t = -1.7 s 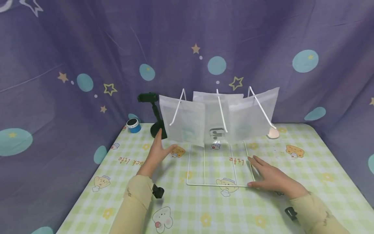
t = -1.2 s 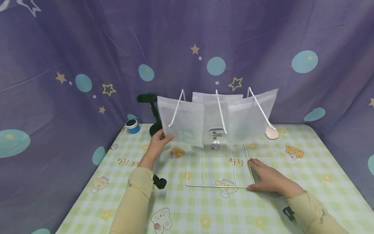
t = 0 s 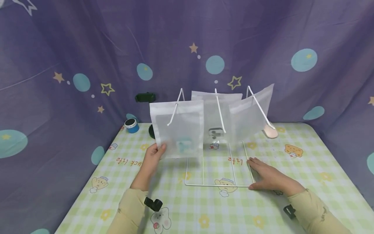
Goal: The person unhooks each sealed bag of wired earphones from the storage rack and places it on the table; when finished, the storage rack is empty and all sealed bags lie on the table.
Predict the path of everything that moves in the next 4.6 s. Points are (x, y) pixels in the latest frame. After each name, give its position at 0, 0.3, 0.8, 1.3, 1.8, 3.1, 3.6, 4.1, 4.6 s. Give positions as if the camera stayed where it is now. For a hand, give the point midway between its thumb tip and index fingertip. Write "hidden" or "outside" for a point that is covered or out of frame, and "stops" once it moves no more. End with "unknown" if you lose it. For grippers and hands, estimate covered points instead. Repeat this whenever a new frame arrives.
sealed white bag of teal earphones: (178, 129) (177, 134) (173, 148) (147, 147) (135, 147) (169, 164) stops
left hand: (162, 145) (161, 151) (156, 163) (135, 167) (119, 161) (145, 167) (165, 152) (191, 137) (201, 137)

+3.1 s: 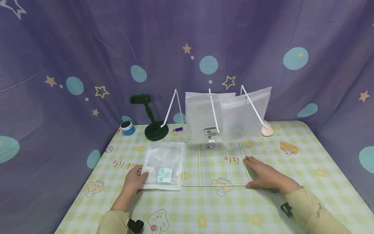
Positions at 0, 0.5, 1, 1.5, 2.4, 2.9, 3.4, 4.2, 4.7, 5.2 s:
sealed white bag of black earphones: (206, 118) (206, 118) (206, 118) (207, 119) (211, 126) (212, 137) (214, 152) (178, 152) (106, 131) (95, 144)
left hand: (141, 169) (161, 153) (187, 138) (196, 137) (199, 145) (196, 156) (197, 172) (170, 174) (120, 157) (95, 165)

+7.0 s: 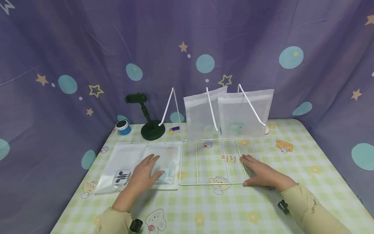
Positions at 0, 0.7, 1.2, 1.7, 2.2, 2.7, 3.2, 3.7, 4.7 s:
sealed white bag of teal earphones: (244, 114) (244, 114) (244, 114) (244, 114) (244, 114) (246, 116) (248, 121) (258, 137) hidden
left hand: (157, 164) (184, 171) (185, 172) unknown

